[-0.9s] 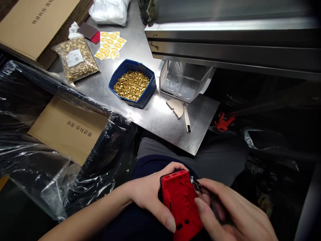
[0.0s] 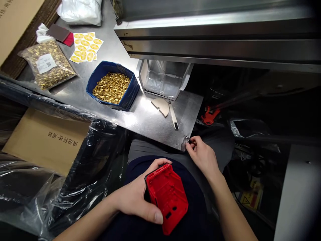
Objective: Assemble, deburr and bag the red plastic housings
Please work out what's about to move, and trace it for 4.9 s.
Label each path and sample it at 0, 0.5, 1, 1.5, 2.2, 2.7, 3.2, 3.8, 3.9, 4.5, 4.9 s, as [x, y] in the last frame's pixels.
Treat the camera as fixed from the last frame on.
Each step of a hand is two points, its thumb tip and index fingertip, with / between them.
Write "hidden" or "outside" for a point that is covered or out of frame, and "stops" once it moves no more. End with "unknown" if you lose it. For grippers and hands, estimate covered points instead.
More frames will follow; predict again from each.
red plastic housing with black rim: [167, 197] [161, 192] [160, 195] [164, 201] [166, 199] [170, 201] [148, 169] [154, 145] [153, 148] [138, 160] [135, 161]
metal nail clippers: [188, 141] [159, 193] [157, 200] [169, 196] [165, 199] [176, 195] [167, 132] [162, 123] stops
left hand: [159, 240]/[171, 164] outside/[168, 170] outside/[167, 172] outside/[171, 174] outside/[176, 173] outside/[177, 171] [133, 165]/[153, 154] [139, 143]/[151, 139] [135, 142]/[149, 138] [122, 148]/[139, 140] [143, 180]/[130, 139]
right hand: [190, 144]/[192, 142] [166, 206]/[159, 191] [165, 208]/[156, 196] [174, 207]/[170, 193] [178, 211]/[166, 208] [185, 192]/[176, 185] [166, 138]/[168, 132] [160, 153]/[157, 137] [158, 148]/[154, 138] [159, 108]/[162, 105] [160, 112]/[158, 109]

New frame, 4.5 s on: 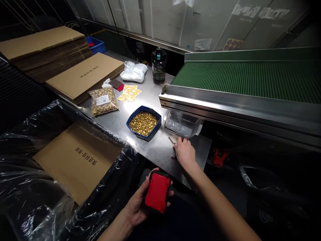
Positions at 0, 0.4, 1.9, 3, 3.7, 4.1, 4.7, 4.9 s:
red plastic housing with black rim: [157, 192] [159, 191] [181, 185] [175, 228] [174, 231] [175, 235] [168, 229] [170, 228]
cream semicircular felt pad: [173, 141] [174, 143] [196, 183] outside outside outside outside outside
left hand: [149, 176]/[157, 170] [167, 213]/[155, 169] [170, 164]/[177, 163] [174, 194]/[184, 203] [176, 196]/[187, 210] [177, 197]/[186, 215] [170, 195]/[180, 212] [170, 194]/[180, 211]
right hand: [176, 145]/[178, 142] [178, 148]/[177, 145] [193, 188]/[192, 174] outside outside outside outside outside

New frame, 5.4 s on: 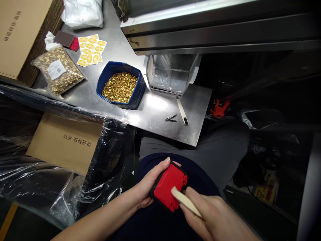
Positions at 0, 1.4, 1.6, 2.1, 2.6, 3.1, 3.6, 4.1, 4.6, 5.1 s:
red plastic housing with black rim: [170, 187] [169, 183] [169, 182] [170, 184] [170, 186] [169, 185] [162, 169] [158, 160] [140, 165] [143, 169]
cream semicircular felt pad: [186, 202] [191, 189] [188, 196] [179, 194] [188, 196] [185, 170] [189, 106] stops
orange air blow gun: [220, 108] [220, 108] [220, 108] [220, 108] [220, 108] [220, 108] [220, 108] [215, 111] [212, 177] [185, 185]
left hand: [167, 157]/[180, 166] [167, 154]/[179, 171] [166, 154]/[180, 168] [167, 156]/[180, 171] [168, 157]/[180, 172] [168, 156]/[180, 170] [154, 146]/[169, 146] [148, 143]/[160, 141] [132, 151]/[143, 147] [134, 155]/[144, 150]
right hand: [185, 206]/[188, 214] [186, 188]/[191, 200] [187, 200]/[184, 201] [188, 207]/[176, 198] [188, 201]/[183, 201] [188, 180]/[188, 183] [201, 103]/[199, 105] [223, 110]/[215, 103] [219, 176]/[206, 172] [198, 185]/[198, 188]

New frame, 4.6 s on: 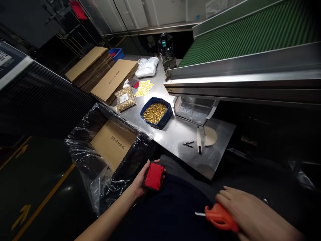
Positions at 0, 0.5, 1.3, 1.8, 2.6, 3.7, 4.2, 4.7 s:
red plastic housing with black rim: [154, 176] [155, 181] [147, 182] [170, 148] [170, 134] [170, 143] stops
orange air blow gun: [221, 218] [189, 211] [229, 208] [246, 146] stops
left hand: [151, 161]/[160, 161] [152, 165]/[160, 165] [145, 164]/[157, 162] [168, 136]/[174, 139] [174, 127]/[174, 128] [175, 128]/[178, 125] [178, 126]/[181, 123] [182, 111]/[183, 109]
right hand: [232, 223]/[216, 210] [202, 219]/[203, 224] [244, 207]/[227, 199] [248, 148]/[256, 144] [196, 122]/[193, 122] [182, 113]/[185, 111] [186, 111]/[190, 109] [183, 109]/[186, 108]

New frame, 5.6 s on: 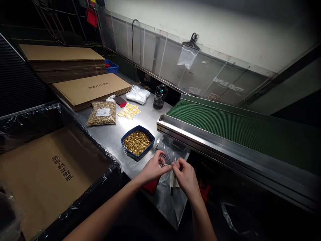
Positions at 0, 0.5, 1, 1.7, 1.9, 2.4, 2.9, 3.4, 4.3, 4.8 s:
red plastic housing with black rim: [151, 185] [151, 185] [151, 185] [149, 181] [156, 184] [143, 223] [152, 219] [152, 225] [152, 240] outside
small clear plastic bag: [170, 164] [168, 175] [146, 175] [129, 205] [132, 208] [135, 220] [149, 214] [156, 207] outside outside
left hand: [169, 165]/[166, 157] [159, 168]/[155, 173] [139, 167]/[137, 169] [127, 198]/[118, 209] [130, 199]/[119, 216] [134, 202]/[131, 211] [143, 212]/[144, 216] [162, 226]/[159, 235] outside/[162, 207] [141, 220]/[147, 216]
right hand: [176, 163]/[181, 171] [176, 167]/[175, 170] [157, 173]/[158, 172] [150, 184]/[154, 175] [157, 184]/[165, 174] [145, 238]/[146, 218] [150, 224]/[154, 214] unknown

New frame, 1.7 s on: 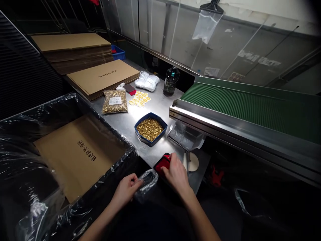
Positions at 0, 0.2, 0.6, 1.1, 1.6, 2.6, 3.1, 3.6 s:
red plastic housing with black rim: [163, 165] [171, 167] [159, 199] [168, 197] [169, 201] [171, 213] [157, 215] [159, 215]
small clear plastic bag: [146, 183] [149, 186] [153, 196] [165, 192] [172, 187] [167, 217] [160, 216] [159, 215]
left hand: [143, 178]/[136, 186] [146, 179]/[138, 191] [150, 181]/[148, 188] [159, 190]/[160, 193] [179, 202]/[176, 209] [174, 214]/[178, 187] [159, 196]/[163, 193] [160, 200]/[165, 192]
right hand: [164, 167]/[168, 159] [172, 168]/[178, 158] [163, 211]/[162, 195] [166, 200]/[170, 192] unknown

